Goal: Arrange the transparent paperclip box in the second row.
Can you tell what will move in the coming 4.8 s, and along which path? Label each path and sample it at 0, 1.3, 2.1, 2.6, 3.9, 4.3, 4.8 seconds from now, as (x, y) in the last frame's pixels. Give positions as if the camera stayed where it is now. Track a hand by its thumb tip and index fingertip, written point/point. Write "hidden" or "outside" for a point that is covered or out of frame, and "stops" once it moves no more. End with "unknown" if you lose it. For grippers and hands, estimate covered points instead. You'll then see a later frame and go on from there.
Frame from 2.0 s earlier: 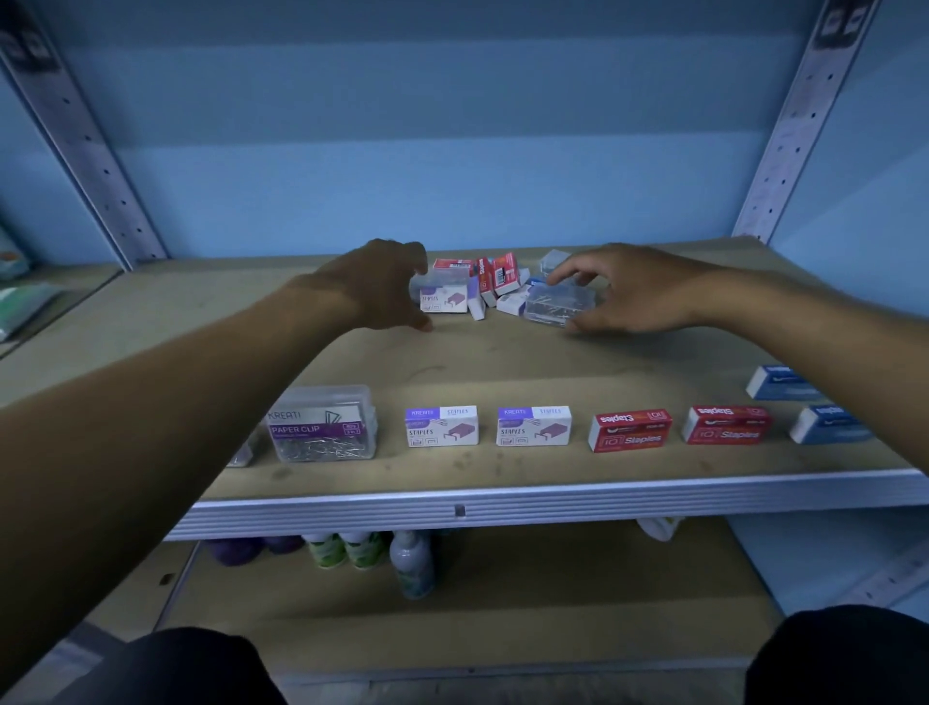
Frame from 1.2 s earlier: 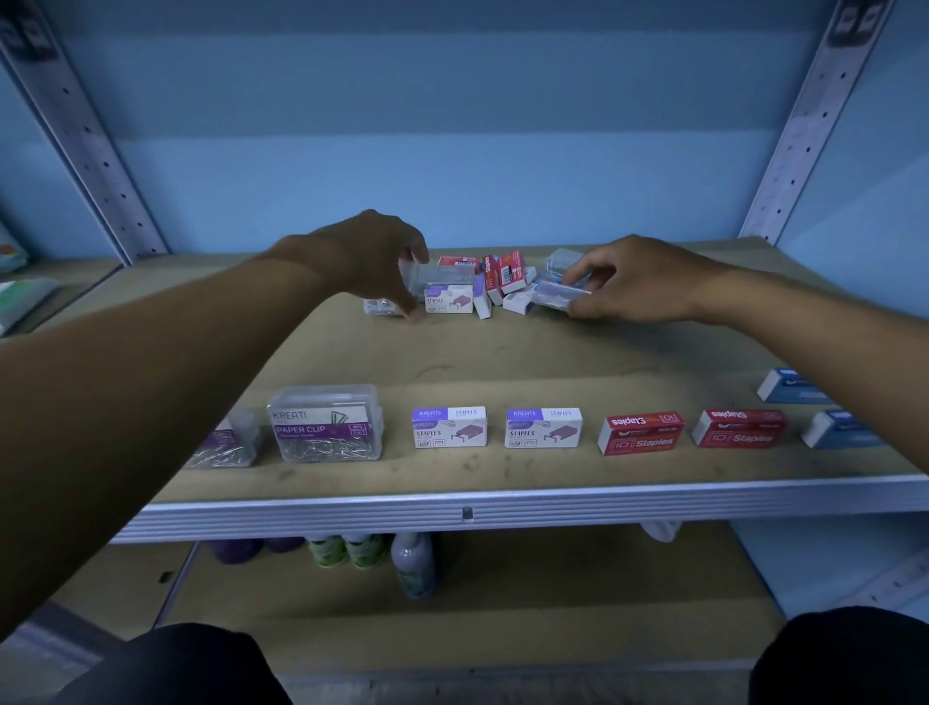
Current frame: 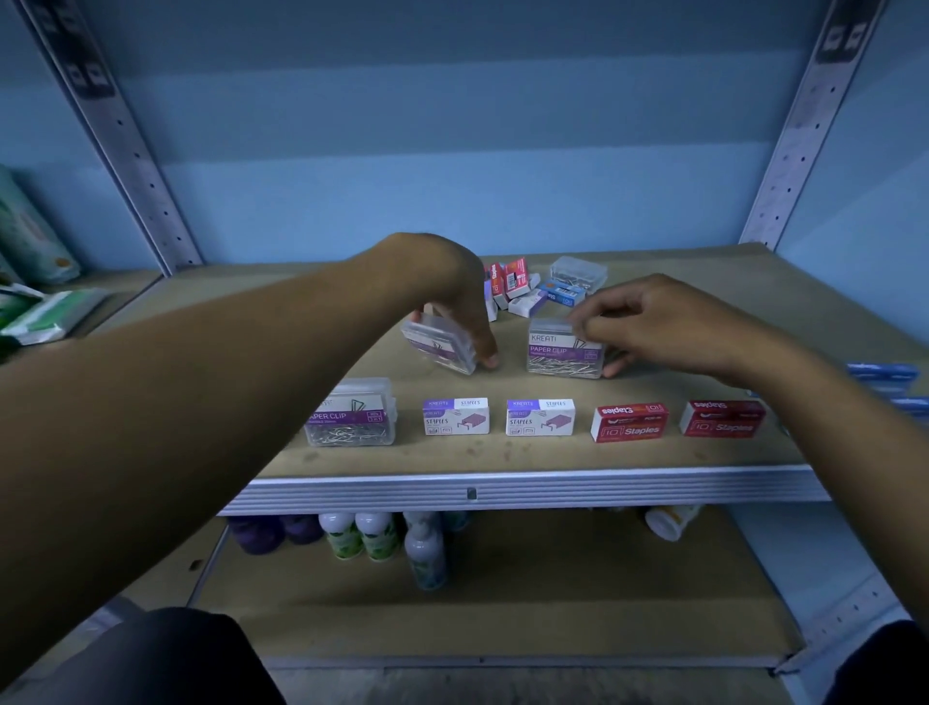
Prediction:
transparent paperclip box: (438, 343) (451, 342) (441, 344) (362, 320) (239, 364) (235, 366) (251, 362)
transparent paperclip box: (565, 349) (564, 350) (573, 348) (521, 332) (389, 357) (388, 358) (385, 368)
left hand: (502, 360)/(455, 324) (473, 354)/(480, 325) (452, 338)/(465, 312) (376, 311)/(397, 287) (261, 348)/(290, 330) (259, 353)/(288, 331) (297, 317)/(312, 309)
right hand: (574, 325)/(564, 332) (560, 340)/(549, 322) (559, 338)/(546, 320) (497, 320)/(489, 301) (348, 349)/(335, 326) (347, 353)/(338, 327) (420, 305)/(407, 300)

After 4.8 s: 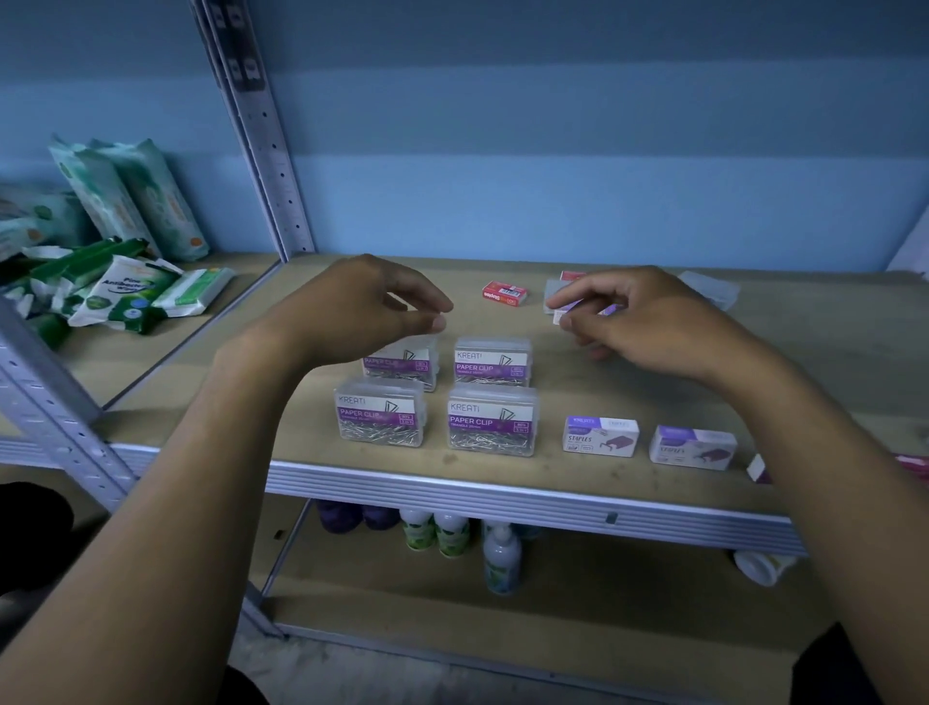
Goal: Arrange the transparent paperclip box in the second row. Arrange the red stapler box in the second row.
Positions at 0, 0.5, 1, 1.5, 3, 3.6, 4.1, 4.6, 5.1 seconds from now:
red staples box: (620, 292) (620, 292) (620, 292) (622, 290) (597, 346) (601, 349) (616, 352) (615, 378) (613, 384)
red staples box: (640, 289) (640, 289) (640, 289) (640, 291) (700, 357) (696, 355) (734, 329) (692, 385) (693, 391)
left hand: (442, 318)/(453, 311) (564, 317)/(567, 281) (630, 309)/(614, 260) (635, 315)/(620, 280) (635, 345)/(588, 337) (612, 340)/(621, 333) (614, 324)/(644, 329) (613, 356)/(642, 353) (612, 358)/(638, 362)
right hand: (563, 316)/(548, 309) (658, 318)/(641, 296) (665, 316)/(662, 255) (653, 310)/(643, 266) (674, 345)/(715, 338) (707, 360)/(691, 342) (728, 334)/(692, 288) (699, 387)/(668, 321) (695, 386)/(676, 373)

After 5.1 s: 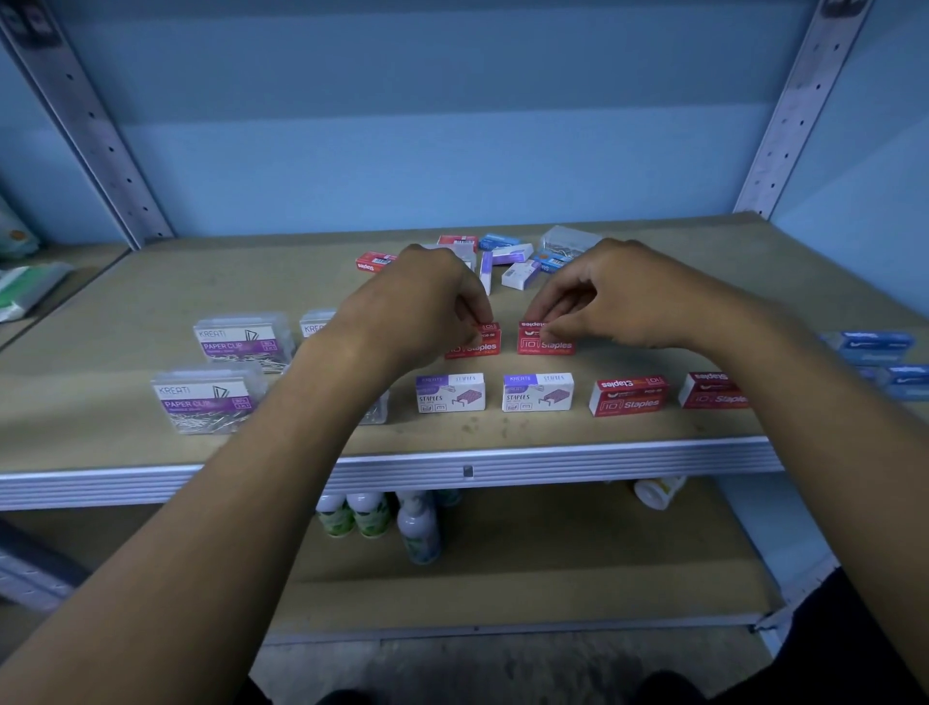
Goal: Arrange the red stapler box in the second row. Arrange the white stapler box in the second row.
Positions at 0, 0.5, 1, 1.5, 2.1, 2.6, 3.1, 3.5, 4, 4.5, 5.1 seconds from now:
red staples box: (475, 342) (546, 333) (613, 342) (624, 357) stops
red staples box: (544, 339) (604, 327) (679, 336) (694, 357) stops
white and purple staples box: (452, 275) (452, 275) (452, 275) (452, 275) (452, 275) hidden hidden hidden (476, 301) (478, 308) (491, 307)
white and purple staples box: (520, 273) (520, 273) (520, 273) (520, 273) (520, 273) (520, 273) (519, 274) (518, 279) (531, 292) (547, 302) (558, 300)
left hand: (466, 316)/(492, 316) (542, 320)/(558, 299) (618, 335)/(635, 288) (628, 351)/(648, 309) (627, 324)/(611, 304) (519, 297)/(503, 257) (483, 302)/(461, 262) (459, 284)/(455, 264) (457, 309)/(457, 285) (468, 325)/(459, 295) (490, 308)/(490, 282)
right hand: (547, 334)/(527, 323) (614, 321)/(594, 312) (689, 327)/(672, 315) (702, 347)/(687, 338) (676, 312)/(663, 309) (584, 309)/(571, 281) (504, 294)/(495, 263) (527, 289)/(492, 272) (542, 292)/(546, 300) (567, 306)/(543, 273) (585, 291)/(551, 289)

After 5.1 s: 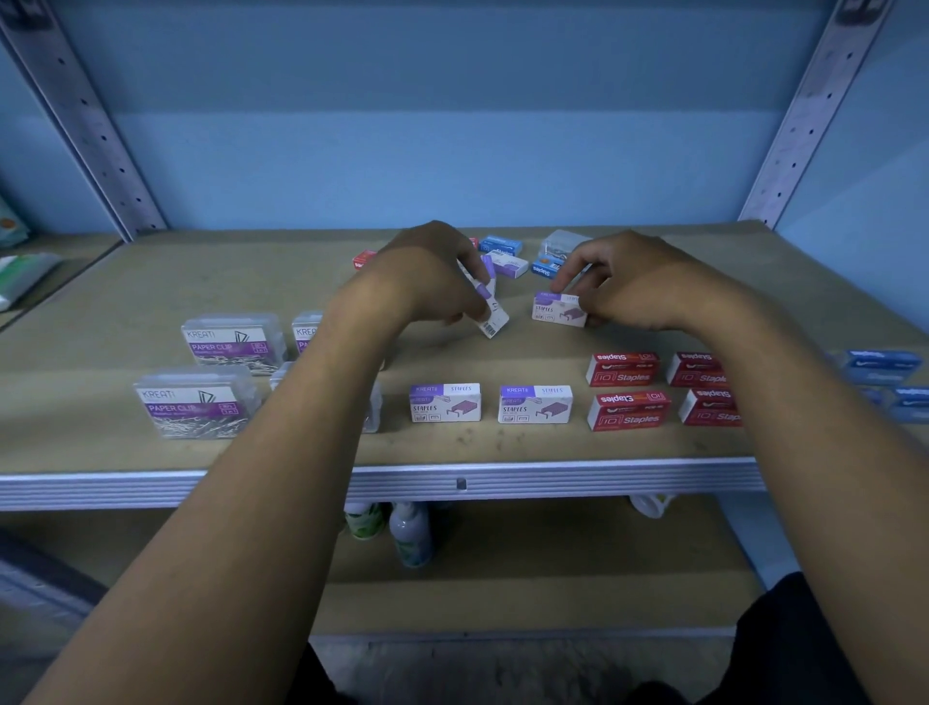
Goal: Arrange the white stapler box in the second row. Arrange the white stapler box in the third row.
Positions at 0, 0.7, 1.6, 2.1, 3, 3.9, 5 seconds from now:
white and purple staples box: (489, 314) (473, 315) (477, 339) (477, 337) (455, 350) (453, 360) (454, 359)
white and purple staples box: (559, 308) (560, 313) (561, 319) (560, 321) (540, 344) (534, 358) (535, 357)
left hand: (489, 314)/(489, 288) (491, 309)/(489, 286) (508, 303)/(476, 314) (475, 347)/(499, 329) (464, 359)/(456, 337) (472, 366)/(461, 340) (499, 289)/(488, 243)
right hand: (586, 300)/(551, 297) (576, 313)/(550, 299) (575, 322)/(552, 305) (563, 323)/(544, 307) (540, 346)/(525, 328) (527, 350)/(514, 339) (516, 275)/(508, 244)

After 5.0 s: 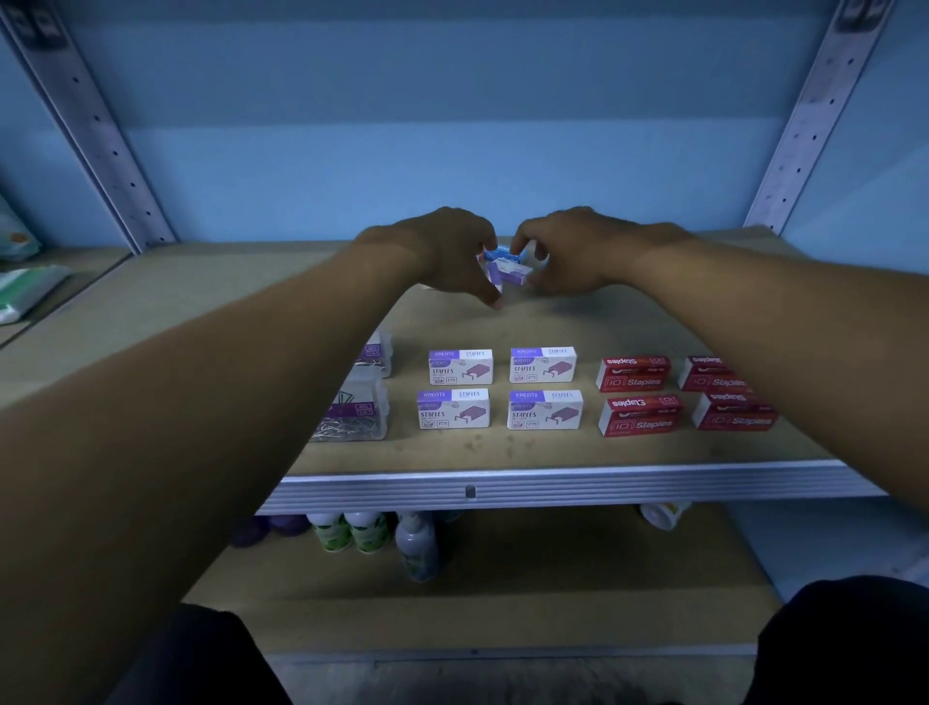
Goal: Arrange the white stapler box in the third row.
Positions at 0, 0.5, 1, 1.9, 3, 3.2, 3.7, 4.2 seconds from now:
white and purple staples box: (493, 276) (497, 281) (471, 272) (462, 309) (457, 303) (438, 316) (445, 310) (461, 326)
white and purple staples box: (514, 270) (512, 270) (515, 278) (550, 309) (546, 311) (547, 311) (547, 314) (540, 326)
left hand: (505, 295)/(493, 250) (505, 298)/(499, 259) (471, 304)/(487, 260) (461, 332)/(488, 296) (442, 305)/(452, 283) (428, 323)/(437, 304) (447, 310)/(454, 295) (467, 328)/(473, 310)
right hand: (522, 282)/(514, 252) (514, 272)/(519, 260) (535, 285)/(522, 272) (552, 278)/(523, 286) (537, 323)/(524, 301) (535, 321)/(524, 299) (541, 313)/(529, 303) (531, 328)/(522, 312)

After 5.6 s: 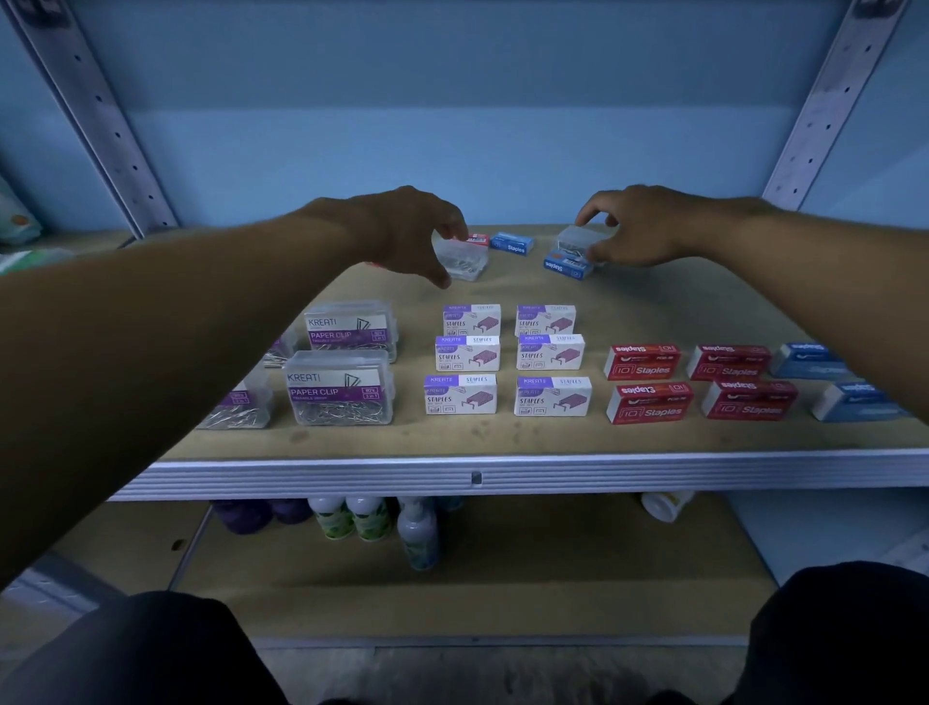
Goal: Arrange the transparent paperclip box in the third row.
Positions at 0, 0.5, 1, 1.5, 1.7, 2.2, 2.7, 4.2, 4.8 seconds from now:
transparent paperclip box: (460, 259) (463, 258) (463, 264) (463, 268) (463, 276) (463, 276) (463, 276) (282, 279) (270, 299)
transparent paperclip box: (584, 243) (577, 246) (586, 222) (571, 262) (579, 270) (562, 268) (565, 253) (381, 269) (365, 287)
left hand: (452, 280)/(463, 236) (455, 284)/(470, 244) (459, 279)/(475, 249) (464, 271)/(463, 258) (468, 278)/(462, 267) (469, 281)/(472, 277) (468, 284)/(472, 276) (291, 270)/(315, 249) (276, 291)/(300, 273)
right hand: (584, 254)/(579, 224) (585, 252)/(578, 229) (596, 214)/(582, 212) (591, 237)/(580, 242) (590, 237)/(580, 250) (571, 269)/(567, 260) (557, 272)/(521, 244) (376, 268)/(360, 245) (364, 290)/(345, 275)

